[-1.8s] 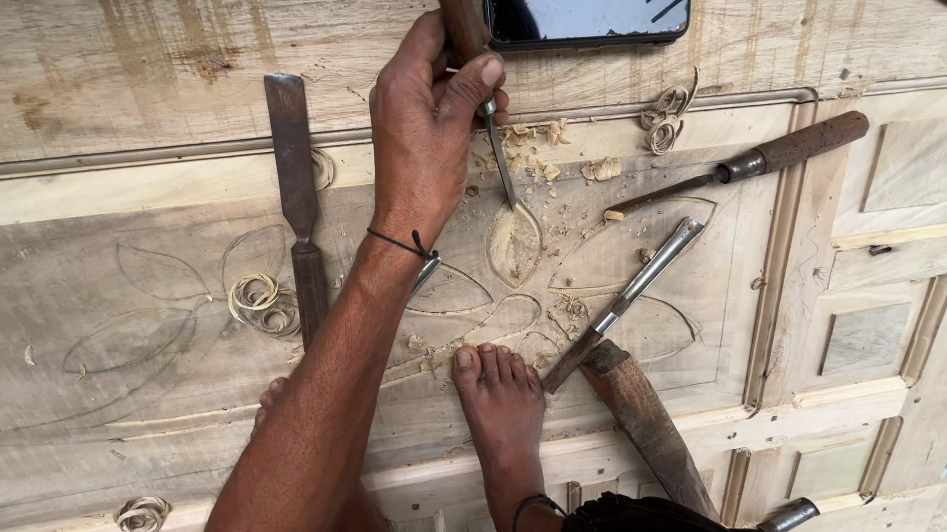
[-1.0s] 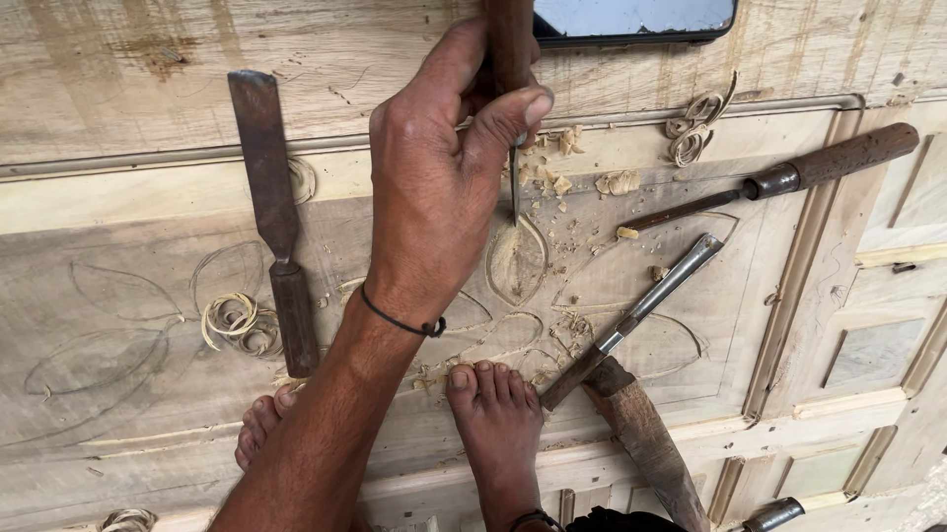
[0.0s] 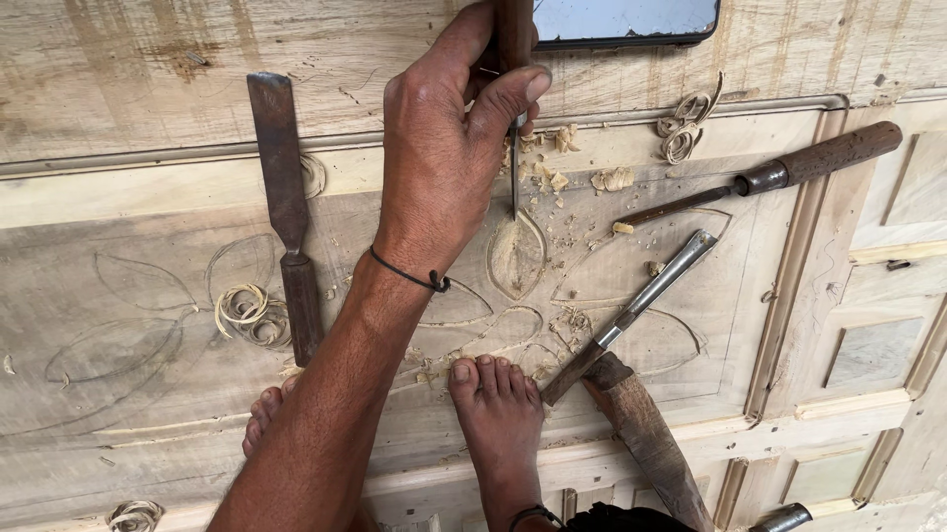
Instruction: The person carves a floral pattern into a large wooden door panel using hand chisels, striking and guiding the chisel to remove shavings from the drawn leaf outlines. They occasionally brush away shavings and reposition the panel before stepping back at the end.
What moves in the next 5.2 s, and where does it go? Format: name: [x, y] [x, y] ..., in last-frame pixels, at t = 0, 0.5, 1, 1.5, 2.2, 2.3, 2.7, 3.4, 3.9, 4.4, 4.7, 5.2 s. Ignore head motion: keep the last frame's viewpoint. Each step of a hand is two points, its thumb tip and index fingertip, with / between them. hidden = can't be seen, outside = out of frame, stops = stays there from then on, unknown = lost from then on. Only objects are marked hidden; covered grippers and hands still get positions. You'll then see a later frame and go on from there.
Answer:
narrow flat chisel with wooden handle: [515, 117] [504, 116] [494, 121] [497, 119] [501, 120] [501, 123] [495, 124] [510, 129] [521, 131] [537, 131] [537, 134] [550, 131]
left hand: [544, 76]/[525, 23] [523, 73]/[505, 26] [510, 78]/[495, 32] [511, 72]/[498, 28] [508, 78]/[502, 38] [509, 79]/[504, 44] [505, 82]/[501, 53] [524, 87]/[518, 52] [541, 89]/[531, 55] [562, 87]/[556, 52] [566, 87]/[561, 60] [579, 87]/[575, 55]

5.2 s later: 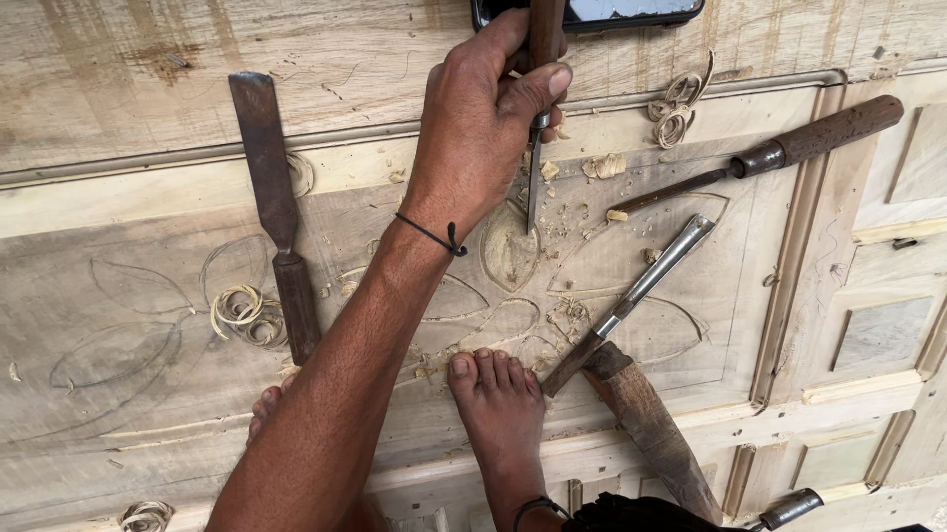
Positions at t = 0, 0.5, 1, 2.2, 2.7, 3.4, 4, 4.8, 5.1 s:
narrow flat chisel with wooden handle: [540, 120] [555, 128] [550, 129] [567, 136] [567, 134] [569, 137] [581, 131] [591, 136] [599, 144]
left hand: [567, 73]/[563, 41] [587, 86]/[582, 42] [582, 87]/[580, 43] [597, 96]/[596, 54] [604, 95]/[605, 51] [606, 96]/[607, 56] [620, 97]/[617, 62] [630, 107]/[627, 66] [632, 111]/[625, 77]

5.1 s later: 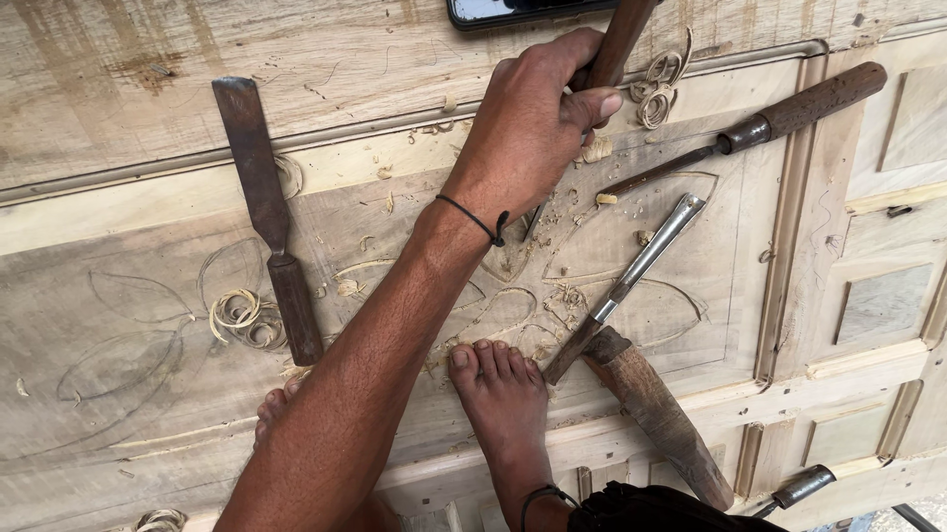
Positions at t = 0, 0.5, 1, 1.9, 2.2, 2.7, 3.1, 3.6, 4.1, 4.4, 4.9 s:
narrow flat chisel with wooden handle: [586, 130] [601, 109] [606, 109] [493, 87] [468, 89] [470, 102] [470, 103] [469, 109] [461, 106] [461, 104] [467, 109]
left hand: [616, 95]/[608, 62] [633, 102]/[626, 64] [631, 113]/[626, 91] [511, 28]/[516, 10] [469, 35]/[474, 13] [475, 54]/[477, 58] [474, 54]/[478, 53] [467, 69]/[472, 59] [459, 69]/[466, 63] stops
right hand: [463, 363]/[475, 352] [465, 366]/[473, 355] [461, 366]/[469, 349] [464, 357]/[472, 343] [469, 365]/[473, 344] [474, 364]/[490, 360] [471, 363]/[497, 353] [471, 370]/[483, 356] stops

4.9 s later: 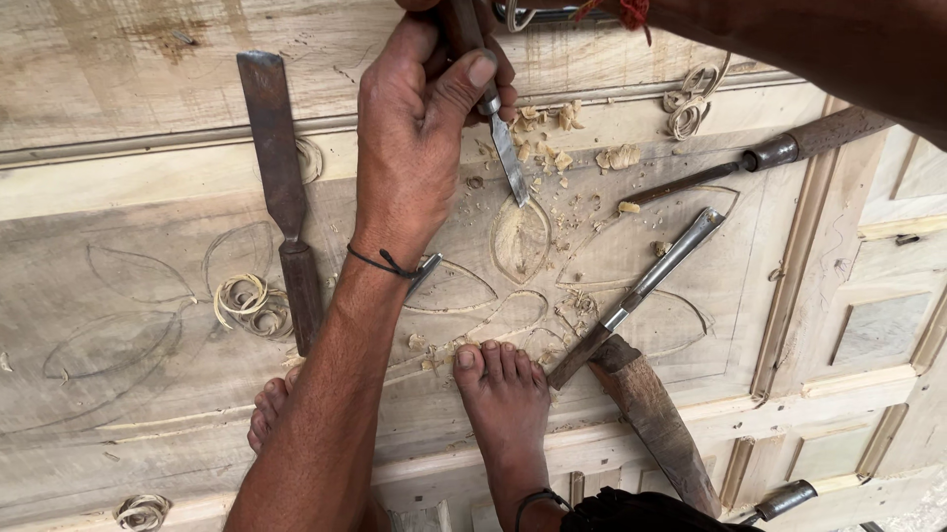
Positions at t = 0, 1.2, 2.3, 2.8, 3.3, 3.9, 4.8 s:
narrow flat chisel with wooden handle: [488, 103] [503, 107] [519, 112] [521, 111] [531, 127] [536, 127] [550, 128]
left hand: [491, 66]/[493, 52] [509, 63]/[508, 57] [530, 76]/[529, 73] [535, 69]/[530, 67] [542, 77]/[539, 77] [551, 84]/[549, 87] [573, 88]/[570, 73]

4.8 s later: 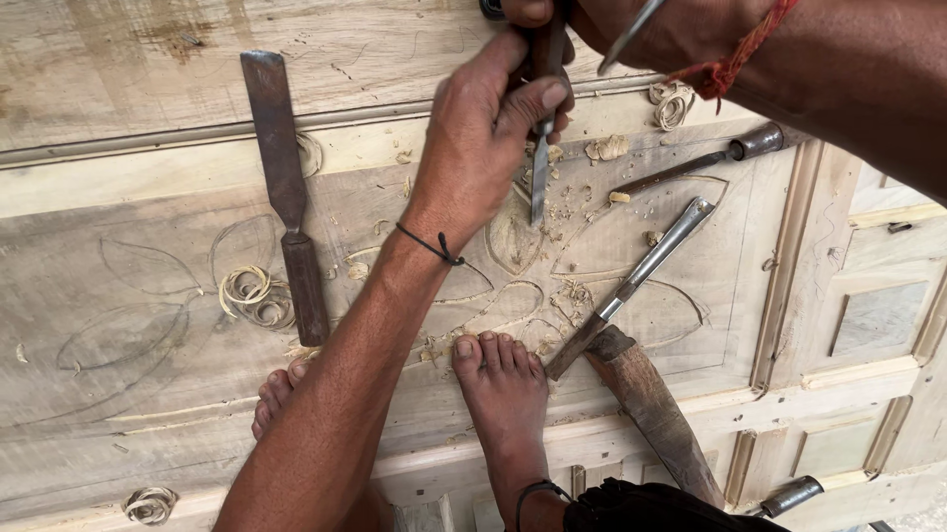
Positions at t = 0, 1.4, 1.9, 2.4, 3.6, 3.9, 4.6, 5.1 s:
narrow flat chisel with wooden handle: [545, 126] [566, 131] [569, 130] [571, 110] [670, 88] [659, 90] [662, 104] [649, 109]
left hand: [563, 82]/[560, 69] [603, 83]/[594, 78] [615, 80]/[607, 70] [618, 77]/[622, 21] [506, 301]/[520, 237] [536, 289]/[534, 201] [497, 308]/[516, 270] [496, 284]/[510, 223]

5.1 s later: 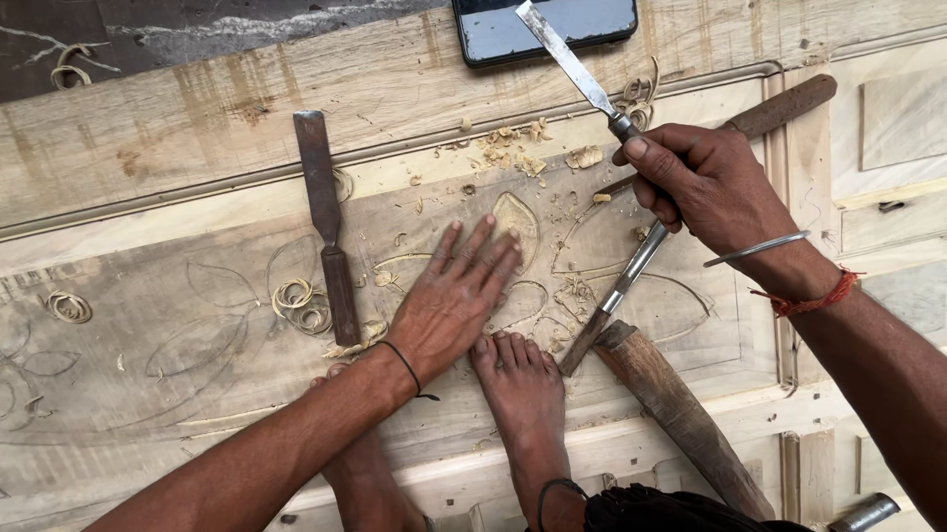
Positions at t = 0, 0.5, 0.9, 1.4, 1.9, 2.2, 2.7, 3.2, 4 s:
narrow flat chisel with wooden handle: [621, 126] [615, 135] [605, 145] [599, 147] [603, 232] [564, 173] outside hidden hidden
left hand: [512, 298]/[520, 242] [522, 311]/[523, 245] [512, 305]/[529, 269] [520, 339]/[539, 309] [528, 365]/[550, 339] [540, 308]/[571, 269] outside unknown
right hand: [635, 148]/[623, 175] [631, 157]/[614, 181] [620, 167]/[600, 193] [606, 174]/[586, 200] [571, 226]/[568, 246] [530, 145]/[535, 186] outside unknown

